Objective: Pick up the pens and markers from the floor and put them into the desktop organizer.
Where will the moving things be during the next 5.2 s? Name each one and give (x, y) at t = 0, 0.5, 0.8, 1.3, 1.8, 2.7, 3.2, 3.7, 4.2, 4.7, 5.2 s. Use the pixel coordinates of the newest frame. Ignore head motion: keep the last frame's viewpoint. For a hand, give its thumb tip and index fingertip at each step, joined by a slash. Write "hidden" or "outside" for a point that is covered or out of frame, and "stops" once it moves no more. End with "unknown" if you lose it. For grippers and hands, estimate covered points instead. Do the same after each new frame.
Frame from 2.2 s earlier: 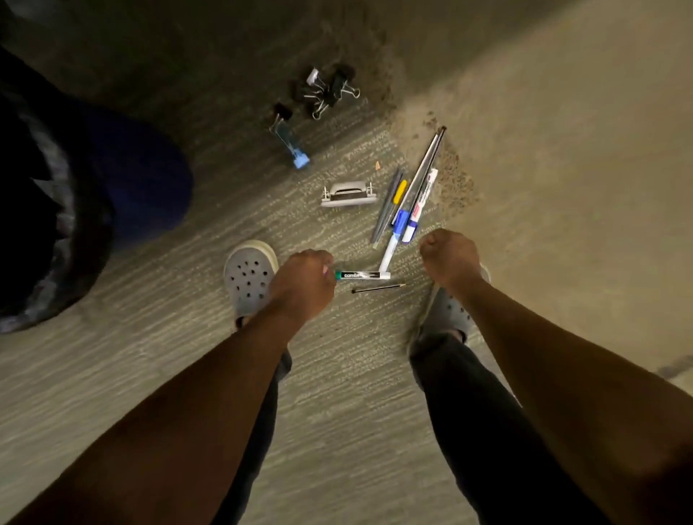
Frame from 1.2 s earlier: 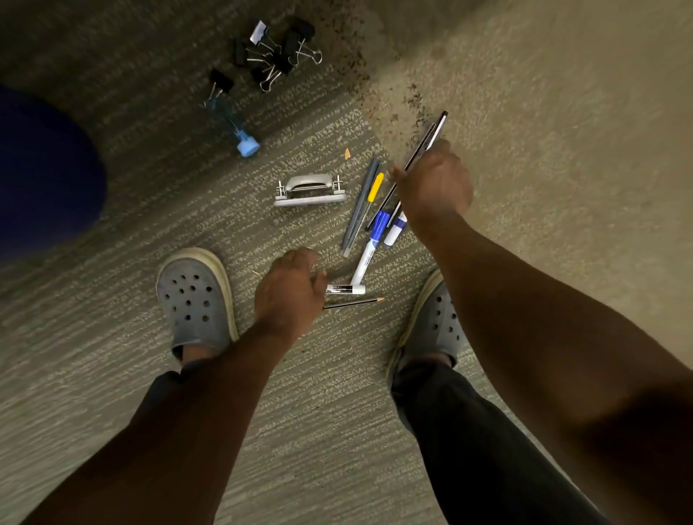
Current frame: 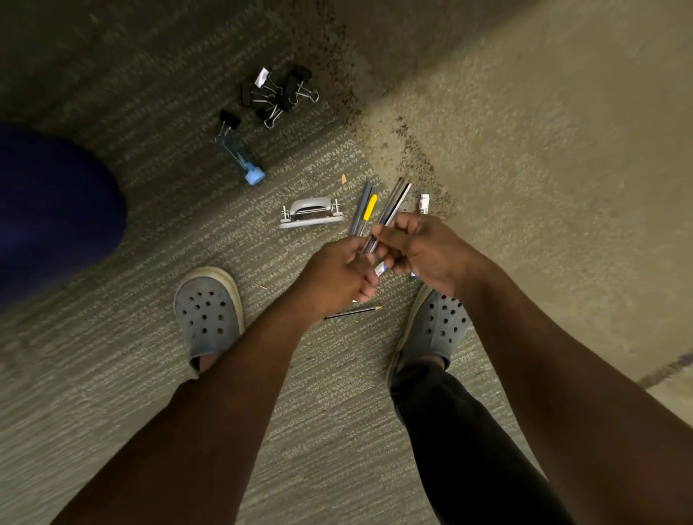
long striped pencil: (384, 218) (299, 266) (299, 284) (264, 284) (277, 303) (265, 289) (252, 282) (256, 222) (297, 278) (303, 251) (274, 259)
long striped pencil: (391, 218) (347, 246) (307, 264) (283, 345) (276, 310) (257, 295) (289, 300) (328, 307) (307, 291) (309, 260) (276, 263)
short black pencil: (353, 313) (353, 313) (351, 314) (348, 315) (345, 316) (345, 284) (352, 257) (357, 232) (330, 268) (317, 236) (279, 273)
white marker with blue cap: (380, 268) (380, 268) (380, 268) (380, 268) (380, 268) (380, 268) (380, 268) (380, 268) (380, 268) (380, 268) (370, 293)
left hand: (370, 255)/(379, 259) (317, 266)/(331, 259) (312, 266)/(332, 268) (273, 296)/(280, 288) (303, 284)/(322, 274) (300, 268)/(318, 258) (281, 260)/(285, 237) (288, 224)/(298, 243) (318, 262)/(337, 269) (318, 239)/(329, 240) (279, 264)/(290, 263)
right hand: (373, 232)/(381, 242) (354, 282)/(343, 252) (335, 307)/(329, 302) (318, 337)/(322, 343) (375, 294)/(375, 300) (321, 254)/(312, 263) (331, 234)/(328, 246) (337, 227)/(334, 229) (316, 235)/(303, 248) (330, 215)/(312, 233) (384, 280)/(370, 262)

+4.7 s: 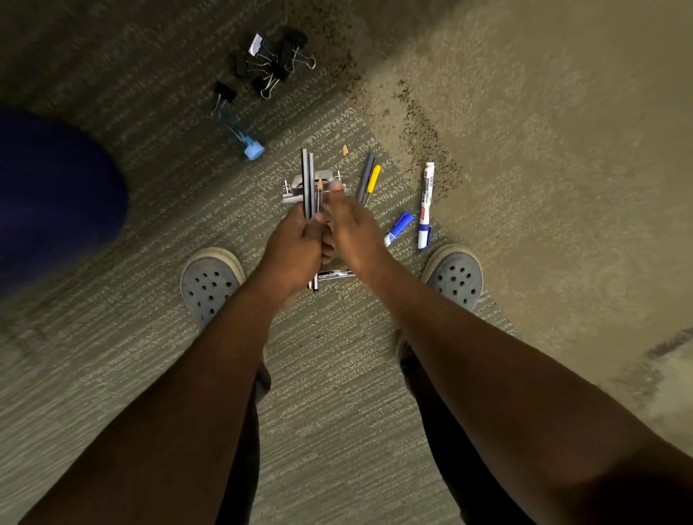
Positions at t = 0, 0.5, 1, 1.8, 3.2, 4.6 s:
long striped pencil: (306, 211) (279, 224) (255, 223) (251, 215) hidden hidden
long striped pencil: (313, 213) (282, 224) (258, 223) (255, 215) hidden hidden
short black pencil: (321, 206) (284, 247) (262, 226) (260, 217) hidden hidden
white marker with blue cap: (393, 234) (377, 261) (329, 281) (432, 202) hidden hidden
black-label marker with green and blue cap: (334, 275) (334, 275) (320, 261) (427, 210) hidden hidden
left hand: (322, 209)/(333, 210) (283, 238)/(294, 237) (275, 226)/(273, 239) (270, 216)/(272, 232) unknown
right hand: (333, 184)/(315, 205) (390, 254)/(375, 236) (341, 272)/(324, 259) (418, 210)/(432, 209) unknown

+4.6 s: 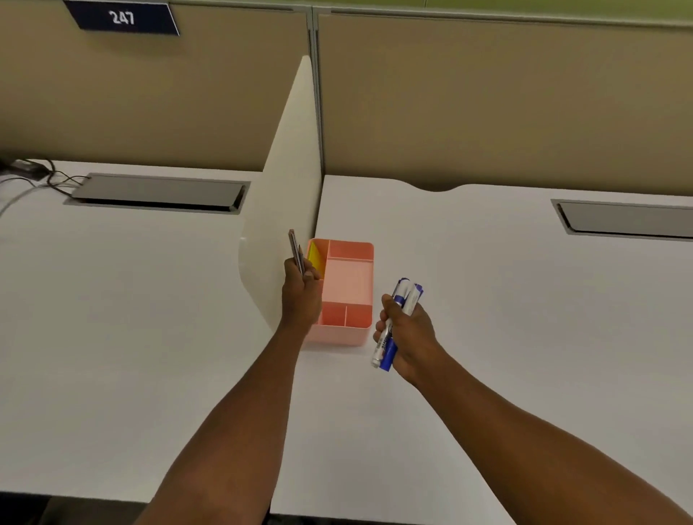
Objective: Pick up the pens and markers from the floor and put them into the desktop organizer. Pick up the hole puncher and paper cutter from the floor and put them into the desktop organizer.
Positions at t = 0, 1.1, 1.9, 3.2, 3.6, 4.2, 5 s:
long striped pencil: (297, 258) (321, 275) (319, 282) stops
long striped pencil: (300, 258) (324, 275) (323, 281) stops
white marker with blue cap: (398, 330) (375, 297) (373, 307) stops
black-label marker with green and blue cap: (390, 328) (370, 299) (370, 317) stops
white marker with red label: (391, 316) (364, 297) (364, 308) stops
left hand: (305, 272)/(310, 269) (319, 288)/(312, 276) (333, 331)/(322, 299) outside outside outside outside
right hand: (382, 300)/(385, 305) (353, 300)/(374, 286) (397, 359)/(423, 331) outside outside outside outside

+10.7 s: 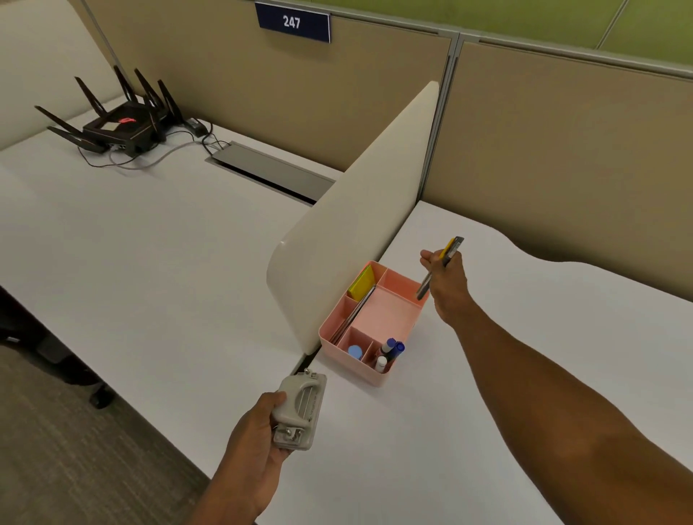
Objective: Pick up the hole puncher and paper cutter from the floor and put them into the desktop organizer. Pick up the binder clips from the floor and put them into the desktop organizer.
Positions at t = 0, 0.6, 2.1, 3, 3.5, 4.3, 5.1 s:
gray pen: (440, 267) (427, 288) (431, 287) (431, 287) (431, 287) (431, 287) hidden
pen with yellow cap: (437, 263) (427, 282) (425, 285) (425, 285) (425, 285) (425, 285) hidden
gray hole puncher: (299, 410) (303, 405) (404, 305) (391, 323) (395, 325) (395, 325) hidden
left hand: (286, 398)/(300, 393) (292, 391)/(308, 385) (343, 312)/(342, 308) (329, 366)/(331, 356) (352, 453)/(360, 434) outside outside
right hand: (435, 256)/(432, 256) (418, 276)/(432, 276) (396, 290)/(410, 301) (400, 298)/(427, 323) (421, 432)/(435, 476) outside outside

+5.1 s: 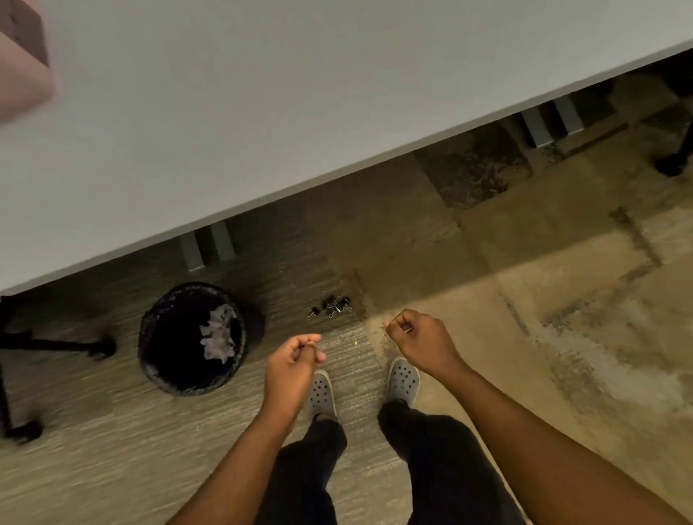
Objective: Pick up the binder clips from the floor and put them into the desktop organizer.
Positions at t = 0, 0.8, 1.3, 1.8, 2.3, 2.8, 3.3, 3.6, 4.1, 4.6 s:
black binder clip: (345, 303) (345, 303) (347, 312) (355, 326) (348, 321) (329, 324) (308, 327) stops
left hand: (310, 347)/(322, 340) (318, 322)/(322, 305) (325, 323)/(324, 321) (331, 321)/(323, 318) (333, 320)/(326, 317) (320, 319)/(326, 323) (301, 311)/(311, 320) stops
right hand: (386, 326)/(393, 337) (350, 316)/(344, 296) (352, 312)/(346, 302) (357, 317)/(351, 321) (345, 310)/(346, 315) (317, 325)/(314, 323) (334, 318)/(337, 294) (340, 311)/(334, 304) (352, 306)/(351, 302) (349, 317)/(348, 304)

